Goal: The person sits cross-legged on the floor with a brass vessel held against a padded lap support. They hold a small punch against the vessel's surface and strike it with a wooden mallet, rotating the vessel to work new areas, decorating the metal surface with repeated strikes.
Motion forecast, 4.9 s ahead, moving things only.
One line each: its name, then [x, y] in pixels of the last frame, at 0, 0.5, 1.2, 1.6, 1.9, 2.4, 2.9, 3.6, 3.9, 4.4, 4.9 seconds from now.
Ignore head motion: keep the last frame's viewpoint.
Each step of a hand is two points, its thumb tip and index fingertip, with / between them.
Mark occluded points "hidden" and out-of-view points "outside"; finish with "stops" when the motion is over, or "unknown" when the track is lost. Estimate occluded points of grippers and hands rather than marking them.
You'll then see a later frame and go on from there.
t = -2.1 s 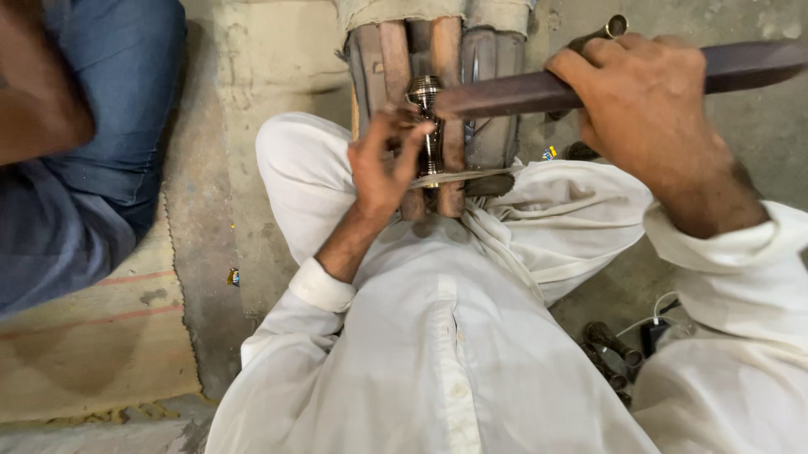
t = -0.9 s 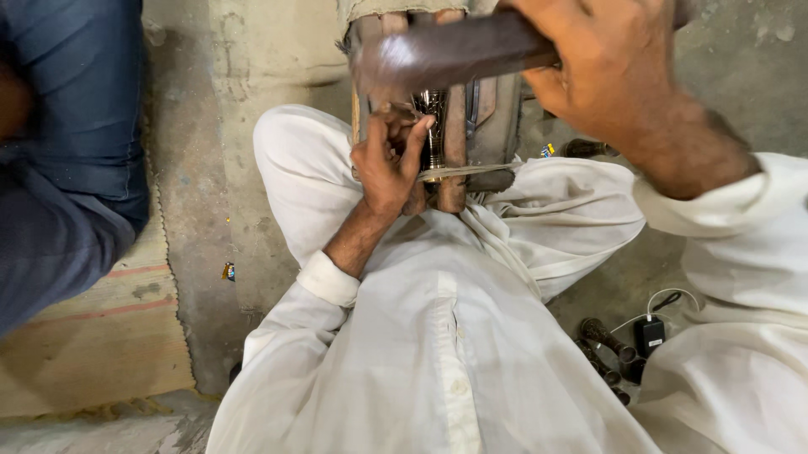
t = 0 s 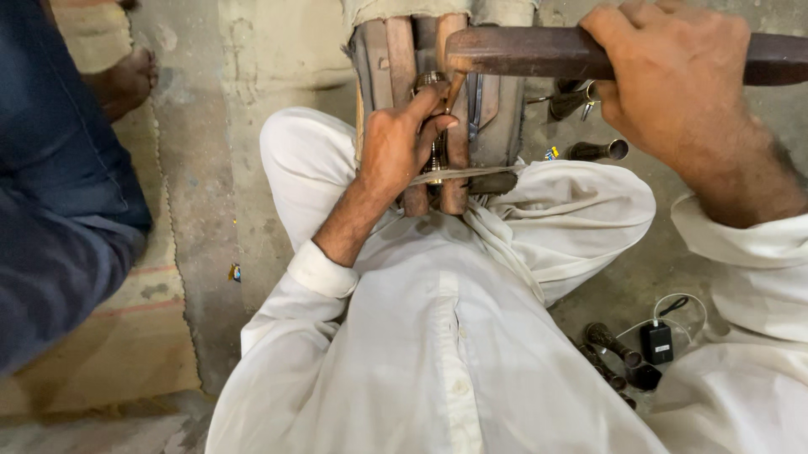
dark wooden mallet stick: [638, 55] [624, 81] [575, 121] [446, 86] [450, 91] [459, 87] [537, 119] [575, 42] [624, 31] [642, 22] [640, 88]
small wooden-handled punch: [453, 93] [472, 98] [414, 79] [358, 133] [363, 143] [370, 125] [393, 86] [418, 101] [438, 89] [449, 90] [472, 96]
left hand: [452, 119]/[444, 85] [461, 126]/[465, 94] [429, 117]/[425, 89] [387, 163]/[376, 137] [409, 170]/[376, 149] [381, 138]/[386, 115] [422, 111]/[409, 84] [444, 118]/[426, 102] [451, 115]/[435, 83] [457, 118]/[444, 85] [465, 124]/[465, 95]
right hand: [609, 78]/[609, 40] [598, 94]/[610, 56] [543, 141]/[558, 112] [426, 107]/[446, 76] [416, 106]/[448, 69] [425, 111]/[450, 73] [514, 137]/[507, 118] [549, 64]/[529, 30] [598, 58]/[578, 13] [618, 52]/[636, 17] [619, 100]/[630, 63]

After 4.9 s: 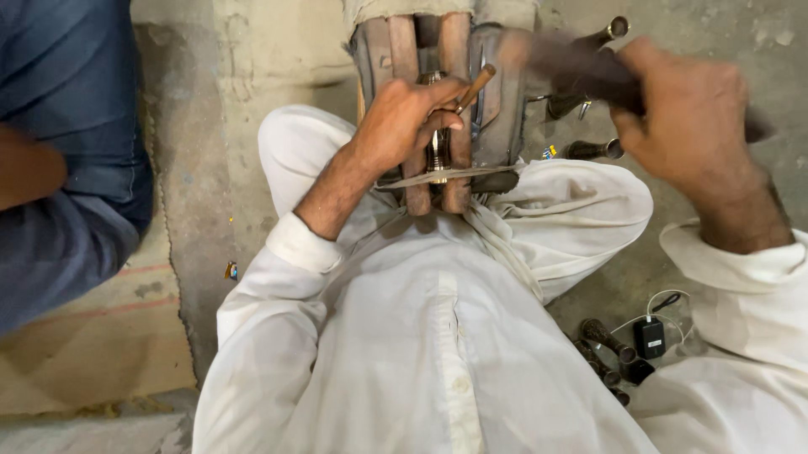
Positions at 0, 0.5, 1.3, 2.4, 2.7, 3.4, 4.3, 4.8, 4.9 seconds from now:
dark wooden mallet stick: [635, 87] [612, 111] [593, 107] [617, 54] [617, 66] [601, 106] [612, 110] [594, 53] [601, 55]
small wooden-handled punch: [470, 95] [464, 99] [415, 78] [449, 77] [461, 81] [479, 98] [472, 97] [439, 75] [445, 79]
left hand: [462, 122]/[462, 93] [458, 123]/[452, 97] [437, 99]/[424, 79] [451, 106]/[440, 72] [457, 108]/[459, 70] [462, 124]/[476, 100] [455, 116]/[460, 93] [446, 103]/[436, 67] [449, 104]/[440, 71]
right hand: [614, 99]/[626, 63] [601, 129]/[610, 101] [579, 122]/[582, 92] [594, 75]/[598, 41] [594, 81]/[604, 52] [589, 124]/[606, 102] [605, 119]/[617, 96] [584, 71]/[598, 33] [592, 76]/[599, 25]

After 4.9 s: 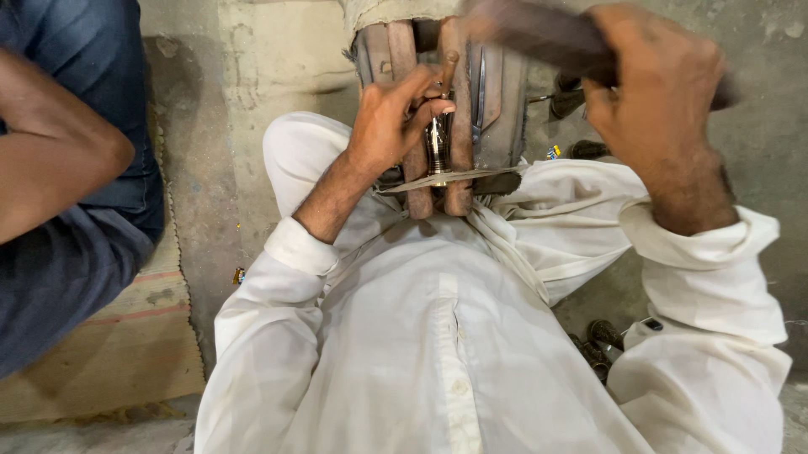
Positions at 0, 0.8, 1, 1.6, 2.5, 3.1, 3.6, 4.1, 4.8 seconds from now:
dark wooden mallet stick: [603, 53] [658, 42] [621, 52] [659, 17] [507, 69] [633, 57] [635, 38] [609, 50] [438, 78]
small wooden-handled punch: [447, 81] [459, 78] [463, 81] [430, 58] [445, 62] [468, 65] [463, 66] [443, 59] [363, 140]
left hand: [452, 106]/[442, 74] [458, 103]/[452, 73] [457, 106]/[454, 76] [443, 83]/[435, 52] [451, 97]/[441, 61] [463, 98]/[458, 61] [450, 96]/[453, 60] [444, 93]/[437, 61] [385, 157]/[376, 136]
right hand: [595, 74]/[601, 23] [634, 69]/[648, 36] [623, 73]/[621, 41] [589, 46]/[620, 18] [479, 93]/[478, 64] [605, 76]/[615, 33] [606, 67]/[628, 26] [584, 74]/[587, 34] [403, 109]/[434, 72]

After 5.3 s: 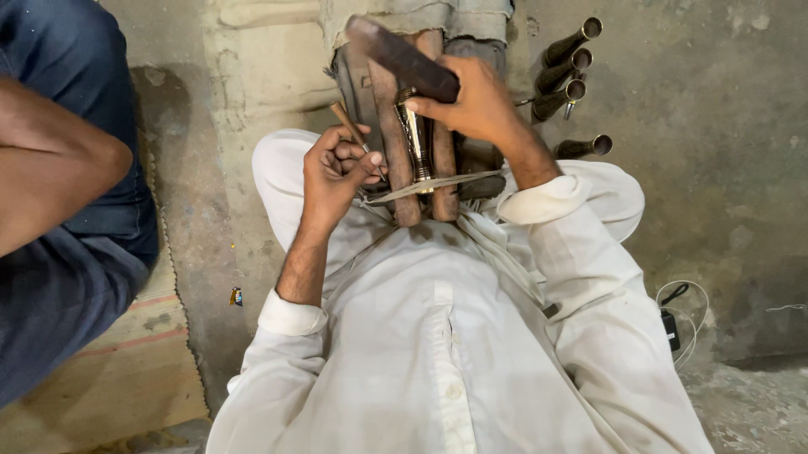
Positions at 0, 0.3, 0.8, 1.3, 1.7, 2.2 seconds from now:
dark wooden mallet stick: [436, 79] [430, 79] [531, 113] [579, 80] [608, 66] [609, 52]
small wooden-handled punch: [357, 136] [354, 131] [461, 61] [475, 73] [472, 82] [451, 71]
left hand: [379, 153]/[369, 129] [377, 149]/[367, 120] [454, 99]/[452, 56] [454, 102]/[460, 67] [452, 108]/[460, 77] [443, 102]/[438, 68]
right hand: [403, 106]/[428, 86] [401, 107]/[435, 79] [511, 140]/[514, 116] [564, 103]/[581, 68] [574, 105]/[593, 72] [573, 82]/[593, 48]

